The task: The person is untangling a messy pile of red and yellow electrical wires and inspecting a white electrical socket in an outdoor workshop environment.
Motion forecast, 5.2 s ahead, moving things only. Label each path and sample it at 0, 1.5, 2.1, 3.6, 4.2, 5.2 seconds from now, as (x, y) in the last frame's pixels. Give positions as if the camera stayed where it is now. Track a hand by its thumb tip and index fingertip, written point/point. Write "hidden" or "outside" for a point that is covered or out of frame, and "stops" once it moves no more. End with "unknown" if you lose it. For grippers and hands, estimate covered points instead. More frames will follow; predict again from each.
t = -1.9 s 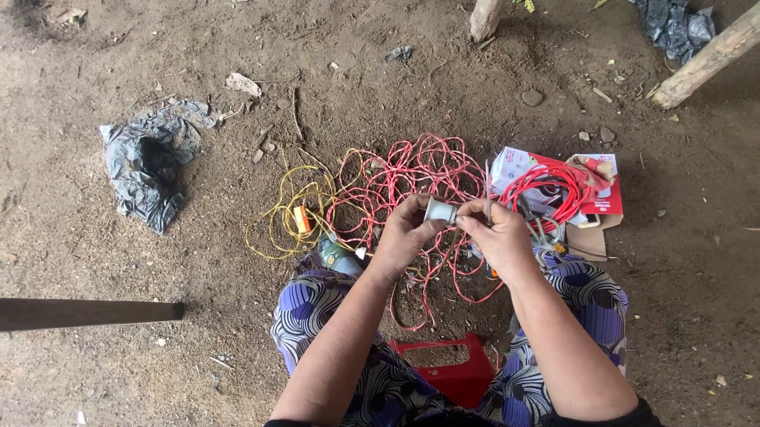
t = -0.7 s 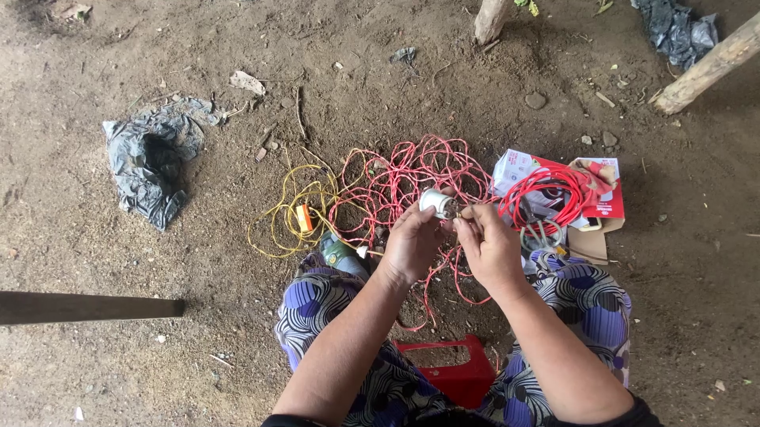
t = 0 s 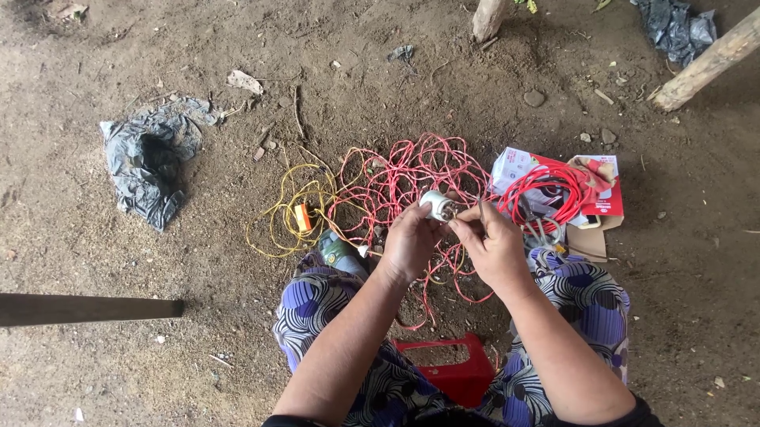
left hand: (432, 204)/(440, 197) (432, 207)/(435, 208) (437, 210)/(441, 212) (441, 213)/(444, 211) (438, 212)/(442, 213) (447, 220)/(455, 212)

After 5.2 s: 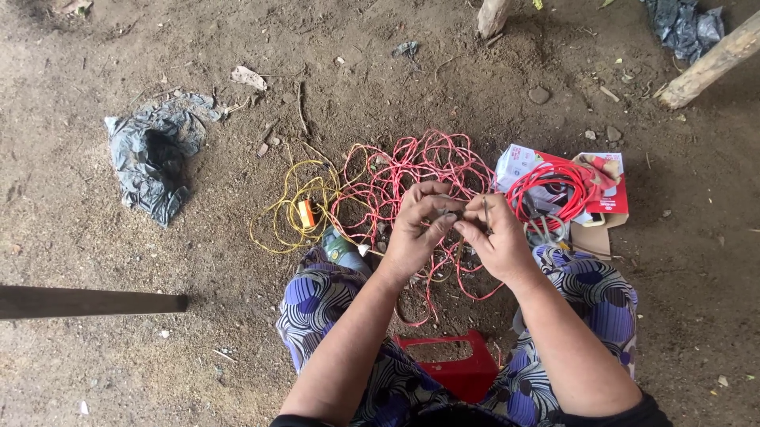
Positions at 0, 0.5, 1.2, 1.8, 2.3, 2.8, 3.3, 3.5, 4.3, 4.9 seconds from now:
white light bulb socket: (437, 212) (444, 205) (445, 203) hidden hidden (456, 201) (452, 199) (450, 201) (446, 205) (443, 203)
thin metal screwdriver: (486, 211) (487, 212) (494, 214) (488, 218) (486, 220) hidden hidden hidden hidden (463, 209)
left hand: (452, 213)/(461, 205) (449, 212)/(449, 212) (451, 213)/(451, 209) (451, 217)/(446, 217) (450, 212)/(440, 219) (451, 214)/(448, 215) (449, 212)/(448, 217) (448, 213)/(448, 219) (447, 212)/(446, 223) (437, 209)/(438, 218)
right hand: (458, 224)/(469, 209) (460, 222)/(470, 212) (457, 222)/(466, 205) (459, 223)/(463, 207) (458, 224)/(463, 207) (459, 223)/(463, 206) (458, 221)/(455, 207) stops

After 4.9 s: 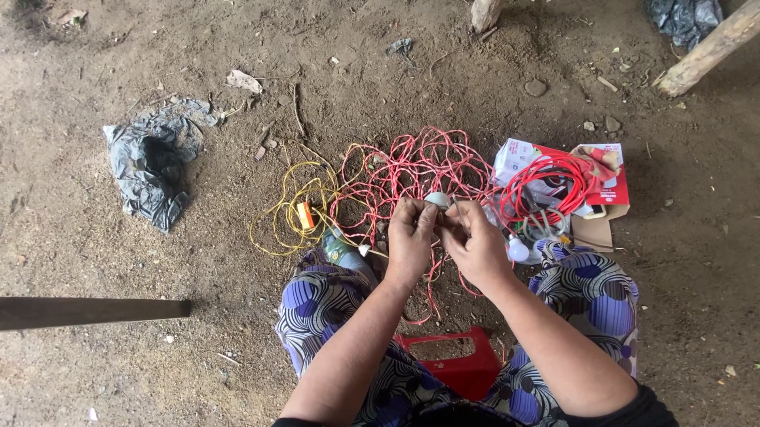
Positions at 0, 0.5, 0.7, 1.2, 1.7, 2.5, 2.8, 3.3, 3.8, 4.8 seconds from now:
white light bulb socket: (437, 202) (436, 208) (440, 203) (434, 203) (421, 205) (421, 209) (420, 210) (422, 210) (427, 211) (432, 214)
thin metal screwdriver: (457, 208) (458, 214) (468, 216) (481, 214) (468, 221) (466, 219) (467, 218) (468, 216) (469, 215) (460, 221)
left hand: (432, 208)/(433, 217) (426, 204)/(426, 212) (418, 197)/(422, 198) (423, 198)/(430, 205) (405, 185)/(416, 197) (404, 186)/(414, 202) (405, 188)/(417, 204) (412, 189)/(416, 207) (419, 191)/(423, 209) (421, 197)/(426, 211)

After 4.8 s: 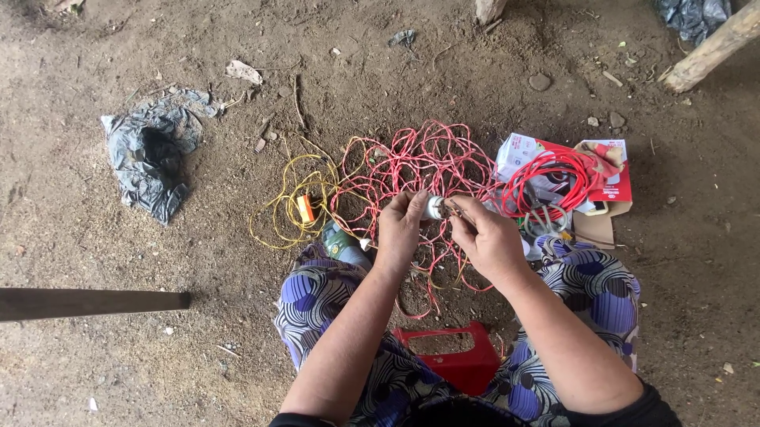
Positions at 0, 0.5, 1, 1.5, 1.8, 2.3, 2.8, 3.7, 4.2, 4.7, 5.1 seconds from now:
thin metal screwdriver: (463, 216) (469, 215) (474, 218) (472, 219) (471, 220) (480, 213) (488, 206) (487, 214) (486, 219) (485, 215) (505, 211)
left hand: (424, 192)/(429, 206) (427, 195)/(430, 207) (438, 202)/(437, 213) (431, 202)/(432, 215) (429, 198)/(432, 215) (434, 199)/(435, 206) (451, 214)/(449, 206) (443, 209)/(438, 222) (444, 216)/(442, 214) (440, 207)/(440, 211) (443, 236)/(450, 188)
right hand: (455, 220)/(451, 204) (454, 216)/(447, 204) (460, 210)/(461, 207) (456, 215)/(456, 211) (457, 213)/(460, 206) (458, 212)/(459, 208) (463, 212)/(458, 210) (456, 228)/(460, 219) (461, 221)/(465, 214) (451, 224)/(459, 210) (465, 211)/(468, 206)

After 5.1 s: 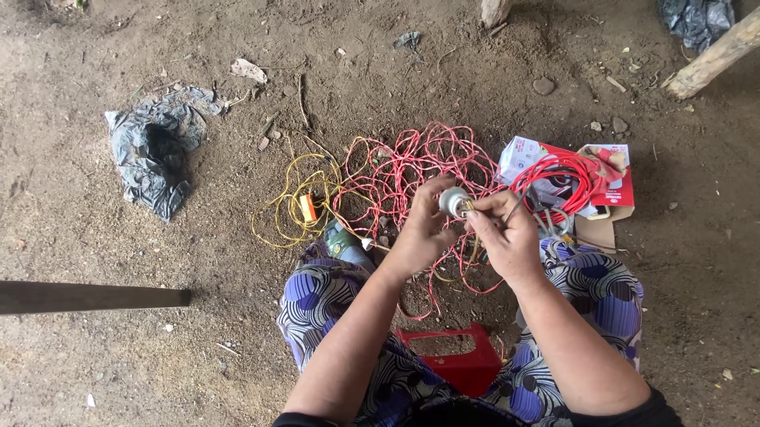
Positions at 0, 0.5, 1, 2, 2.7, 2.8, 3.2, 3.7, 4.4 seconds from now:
white light bulb socket: (455, 203) (455, 210) (452, 209) (442, 208) (438, 210) stops
thin metal screwdriver: (512, 211) (513, 215) (508, 221) (498, 224) (491, 225) (492, 225) (490, 225) (482, 230) (478, 231)
left hand: (449, 235)/(456, 188) (462, 228)/(463, 202) (450, 225)/(458, 196) (448, 219)/(458, 199) (443, 218)/(449, 203) (443, 218)/(450, 203) (441, 218)/(448, 201) (449, 222)/(454, 207) (447, 221)/(450, 209)
right hand: (471, 211)/(475, 206) (474, 212)/(475, 208) (478, 213)/(476, 210) (474, 216)/(469, 217) (468, 222)/(465, 220) stops

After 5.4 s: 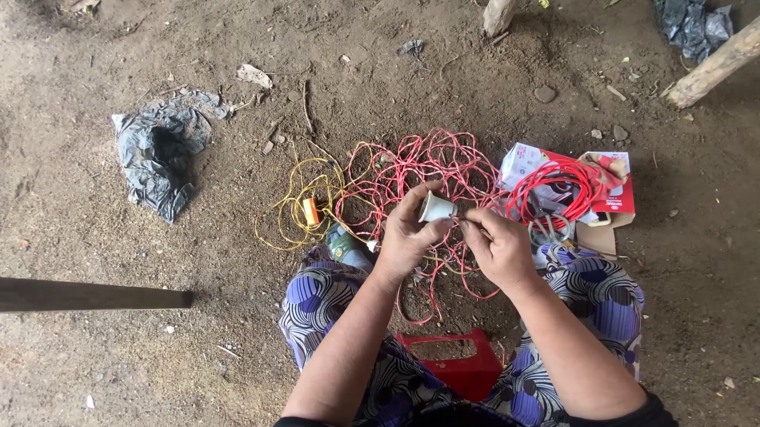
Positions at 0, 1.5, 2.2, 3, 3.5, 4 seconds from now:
white light bulb socket: (437, 209) (443, 225) (459, 229) (413, 199) (414, 197) (406, 192)
thin metal screwdriver: (484, 234) (505, 227) (471, 255) hidden hidden hidden
yellow electrical wire: (306, 208) (296, 210) (285, 213) (299, 209) stops
left hand: (450, 226)/(440, 189) (467, 233)/(451, 198) (460, 244)/(455, 202) (435, 203)/(434, 196) (397, 187)/(429, 187) (394, 185)/(427, 197)
right hand: (464, 225)/(463, 222) (468, 221)/(468, 209) (465, 238)/(456, 230) (488, 207)/(482, 220) (434, 249)/(439, 248) (437, 244)/(445, 245)

